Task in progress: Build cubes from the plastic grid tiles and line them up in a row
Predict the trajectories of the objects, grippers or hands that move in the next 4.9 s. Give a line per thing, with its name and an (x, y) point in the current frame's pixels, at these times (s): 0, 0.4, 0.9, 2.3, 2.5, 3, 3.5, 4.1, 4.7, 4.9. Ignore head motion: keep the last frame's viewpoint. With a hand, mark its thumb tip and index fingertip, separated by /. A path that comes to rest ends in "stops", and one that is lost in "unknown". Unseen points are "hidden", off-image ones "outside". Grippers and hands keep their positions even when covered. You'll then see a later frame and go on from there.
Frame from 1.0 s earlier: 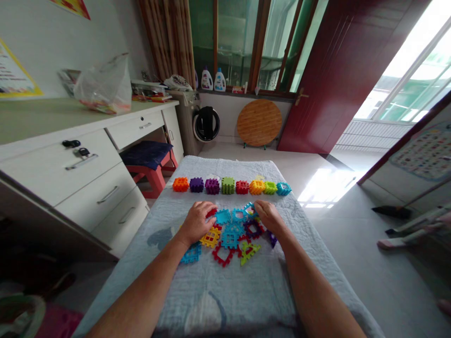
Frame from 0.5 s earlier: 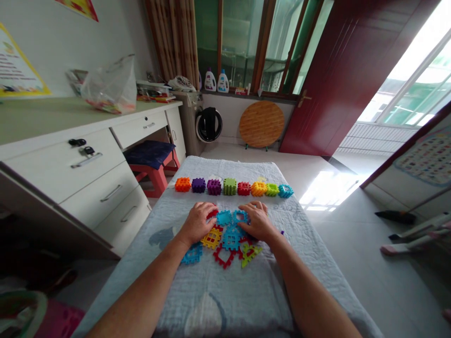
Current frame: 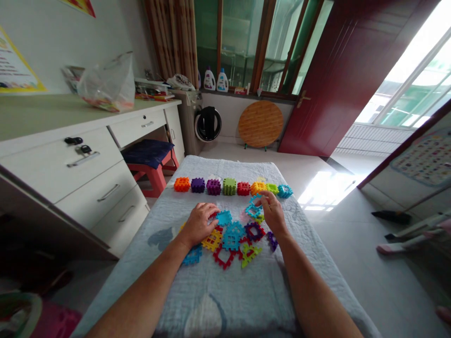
light blue square tile: (254, 207) (251, 211) (251, 210) (268, 205) (268, 205) (286, 190) (285, 185) stops
light blue square tile: (251, 213) (251, 213) (251, 212) (267, 208) (267, 208) (285, 193) (284, 189) hidden hidden hidden
light blue square tile: (224, 218) (224, 218) (224, 218) (224, 218) (224, 218) (224, 218) (224, 218) (224, 218) (223, 217) (230, 209)
left hand: (217, 220)/(222, 213) (216, 220)/(221, 212) (215, 219)/(222, 213) (215, 219)/(221, 212) (215, 218)/(221, 213) (215, 218)/(220, 212) (215, 218)/(219, 212) (213, 217)/(217, 211) (209, 214)/(213, 210) (208, 215)/(213, 210)
right hand: (262, 198)/(258, 194) (255, 205)/(253, 205) (248, 215)/(252, 205) (267, 212)/(268, 204) (268, 213)/(268, 204) (286, 199)/(284, 187) (289, 193)/(284, 183) (277, 194)/(272, 182) (225, 221)/(225, 219) (234, 205)/(235, 214)

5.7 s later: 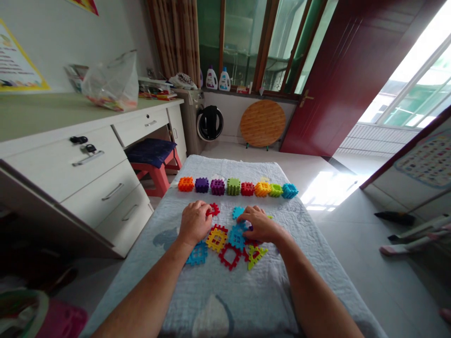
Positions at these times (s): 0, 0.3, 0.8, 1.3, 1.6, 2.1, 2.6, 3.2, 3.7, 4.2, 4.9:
light blue square tile: (238, 213) (238, 213) (238, 213) (238, 213) (238, 213) (239, 215) (240, 215) (239, 215) (290, 188) (291, 187) hidden
light blue window grid tile: (237, 237) (238, 235) (247, 202) (249, 211) (242, 211) (241, 212) (241, 213) (239, 213) (291, 185) stops
right hand: (244, 233)/(237, 224) (247, 233)/(239, 224) (253, 205)/(254, 205) (247, 218)/(250, 208) (242, 219)/(241, 208) (239, 222)/(240, 211) (238, 221)/(241, 210) (236, 222)/(238, 209) (289, 193)/(286, 181) (295, 190)/(288, 180) (287, 187)/(284, 175)

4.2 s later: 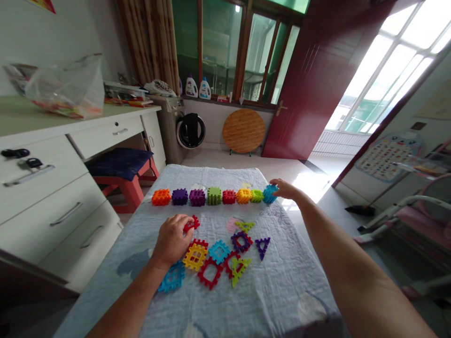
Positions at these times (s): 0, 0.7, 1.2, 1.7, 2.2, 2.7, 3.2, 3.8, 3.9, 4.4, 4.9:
light blue square tile: (219, 252) (219, 252) (219, 248) (219, 232) (221, 228) stops
light blue window grid tile: (171, 277) (171, 277) (171, 277) (171, 277) (171, 277) (174, 276) (190, 240) (205, 233) (205, 233) (213, 222) (220, 225)
left hand: (191, 228)/(193, 223) (191, 228)/(194, 223) (185, 225)/(187, 220) (177, 221)/(179, 217) (168, 261)/(173, 254) (171, 287)/(175, 281) (189, 230)/(195, 224) (197, 214)/(200, 211) (190, 212)/(191, 209) (183, 224)/(187, 218) (187, 225)/(188, 219)
right hand: (274, 194)/(268, 185) (266, 192)/(263, 180) (221, 264)/(212, 249) (225, 224)/(221, 217) (221, 235)/(219, 223) (223, 234)/(219, 226) (221, 233)/(218, 218) (217, 238)/(215, 222) (213, 244)/(211, 223) (214, 231)/(212, 216) (219, 235)/(218, 221)

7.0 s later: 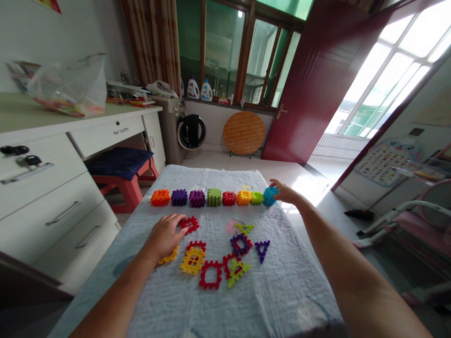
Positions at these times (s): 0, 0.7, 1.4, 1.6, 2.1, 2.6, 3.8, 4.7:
yellow window grid tile: (192, 260) (192, 260) (192, 260) (192, 263) (187, 235) (180, 236) (180, 236) (162, 241)
red square grid tile: (189, 224) (189, 225) (199, 225) stops
left hand: (186, 227)/(188, 220) (187, 229)/(192, 220) (201, 228)/(198, 213) (200, 251)/(201, 239) (188, 236)/(188, 235) (190, 240)/(189, 230) (182, 245)/(188, 230) (168, 248)/(173, 228)
right hand: (276, 197)/(268, 183) (240, 222)/(233, 211) (230, 226)/(225, 220) (224, 230)/(218, 223) (217, 238)/(211, 233) (240, 218)/(235, 217) (254, 214)/(250, 214) (247, 221)/(243, 219)

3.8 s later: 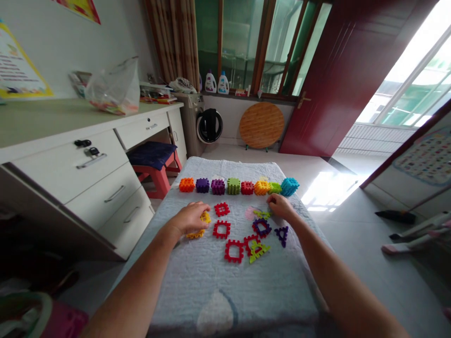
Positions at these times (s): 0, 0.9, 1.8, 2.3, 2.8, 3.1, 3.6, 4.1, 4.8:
yellow window grid tile: (205, 218) (191, 220) (196, 213) (196, 213) (196, 213) (196, 213) (196, 213) (194, 217) (243, 219)
yellow square frame tile: (195, 232) (197, 229) (198, 229) (199, 227) (199, 227) (199, 232) (198, 232) (194, 214) (244, 217)
left hand: (206, 226)/(211, 214) (195, 227)/(199, 211) (197, 237)/(201, 237) (196, 218)/(203, 218) (200, 236)/(201, 224) (198, 239)/(200, 228) (197, 239)/(199, 227) (193, 222)/(196, 211) (244, 226)/(243, 216)
right hand: (272, 205)/(268, 205) (265, 211)/(261, 209) (264, 210)/(261, 209) (265, 211)/(261, 209) (264, 211)/(261, 210) (264, 210)/(261, 209) (264, 211)/(261, 210) (264, 211)/(260, 209) (258, 209)/(254, 206)

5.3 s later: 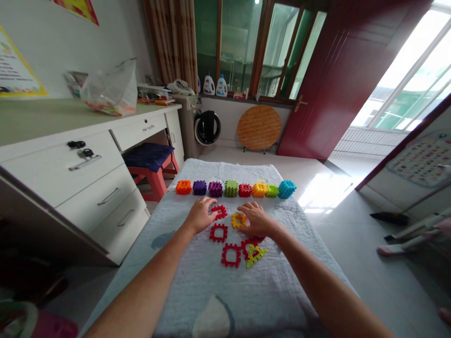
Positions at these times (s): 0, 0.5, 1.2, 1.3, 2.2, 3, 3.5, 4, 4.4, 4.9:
yellow window grid tile: (239, 222) (237, 222) (260, 186) (260, 186) hidden hidden hidden hidden hidden hidden
yellow square frame tile: (239, 220) (237, 221) (261, 184) (260, 185) (260, 185) (260, 185) (260, 185) (260, 185) (260, 185) hidden
red square grid tile: (218, 212) (217, 211) (219, 211) (219, 212) (217, 211) (219, 211) (223, 215) (223, 215) (223, 217) (246, 186)
red square frame tile: (218, 233) (218, 233) (218, 233) (218, 233) (220, 230) (235, 216) (230, 209) (224, 212) (224, 214) (247, 183)
left hand: (216, 211)/(218, 203) (214, 211)/(216, 205) (215, 210)/(217, 205) (215, 211)/(217, 206) (218, 215)/(217, 205) (218, 218)/(219, 204) (212, 204)/(214, 197) (207, 206)/(211, 201) stops
right hand: (239, 231)/(236, 212) (239, 232)/(235, 219) (264, 191)/(258, 182) (264, 192)/(258, 183) (222, 240)/(221, 228) (232, 223)/(235, 214) (228, 219)/(226, 204) (224, 224)/(221, 210) (226, 225)/(223, 211) (249, 191)/(247, 182)

